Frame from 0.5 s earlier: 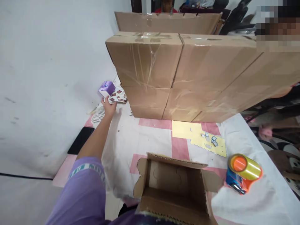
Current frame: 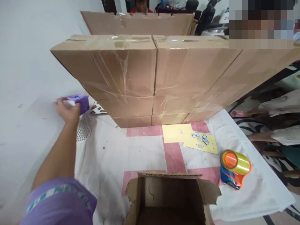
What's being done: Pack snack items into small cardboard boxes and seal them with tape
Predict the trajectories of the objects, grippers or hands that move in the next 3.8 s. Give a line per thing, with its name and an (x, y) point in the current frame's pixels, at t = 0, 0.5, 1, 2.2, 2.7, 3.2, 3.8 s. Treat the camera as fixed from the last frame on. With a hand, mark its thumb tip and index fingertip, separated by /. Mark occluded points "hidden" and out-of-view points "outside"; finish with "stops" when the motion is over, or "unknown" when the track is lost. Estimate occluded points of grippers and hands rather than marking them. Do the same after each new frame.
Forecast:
small taped cardboard box: hidden (167, 200) (167, 204) (174, 217) (174, 208) outside (184, 194)
purple soft pack: (78, 104) outside (166, 197) (172, 200) hidden hidden hidden
left hand: (81, 103)/(65, 100) (109, 207)/(111, 177) (159, 186)/(159, 178) (141, 206)/(133, 192) (149, 216)/(157, 204) outside (174, 209)/(178, 192)

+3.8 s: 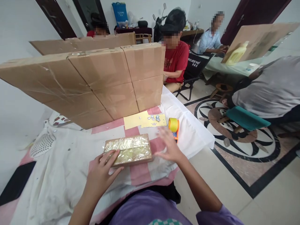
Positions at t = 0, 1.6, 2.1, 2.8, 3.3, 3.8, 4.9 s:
small taped cardboard box: (127, 151) (128, 154) (128, 154) (128, 156) (124, 160) (131, 151) (129, 152)
orange and blue tape dispenser: (173, 128) (175, 153) (178, 197) (169, 143) stops
left hand: (121, 164)/(119, 150) (168, 182)/(166, 189) (161, 205)/(159, 201) (119, 176)/(111, 161) (125, 176)/(116, 161) (121, 165)/(119, 154) (126, 171)/(126, 163)
right hand: (158, 149)/(160, 133) (191, 151)/(180, 149) (197, 192)/(186, 198) (177, 136)/(174, 136) (120, 168)/(122, 171) (123, 146)/(126, 144) (152, 118)/(153, 115)

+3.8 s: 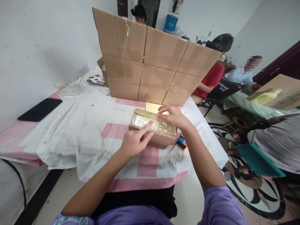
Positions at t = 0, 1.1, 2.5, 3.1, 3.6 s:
small taped cardboard box: (153, 129) (150, 130) (143, 127) stops
left hand: (150, 132)/(150, 122) (148, 142)/(150, 135) (141, 133)/(142, 127) (182, 104)/(179, 105) (187, 108)/(183, 110)
right hand: (157, 117)/(158, 118) (171, 114)/(173, 112) (172, 110)/(174, 109) (184, 103)/(183, 105) (190, 107)/(188, 109)

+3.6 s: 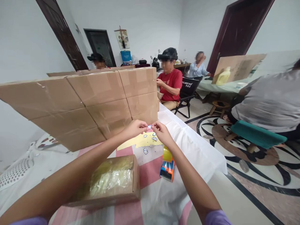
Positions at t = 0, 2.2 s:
small taped cardboard box: (107, 182) (116, 181)
small blue and white sticker: (150, 128) (141, 176)
left hand: (149, 129)/(148, 132) (107, 175)/(109, 162)
right hand: (151, 127)/(152, 129) (143, 174)/(141, 187)

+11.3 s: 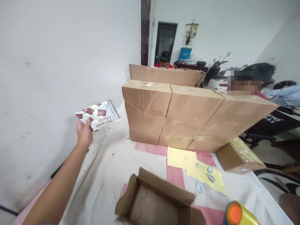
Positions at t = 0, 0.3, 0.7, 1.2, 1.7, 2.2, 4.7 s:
small taped cardboard box: (157, 201) (156, 209) (154, 220) outside (158, 207) (152, 219) (153, 207)
white and brown snack packet: (99, 115) (119, 172) (173, 224) outside (171, 218) outside hidden
left hand: (93, 115)/(90, 114) (99, 159)/(93, 151) (154, 220)/(163, 209) (153, 218)/(157, 224) (156, 211)/(161, 212) outside/(155, 224) (127, 203)/(124, 183)

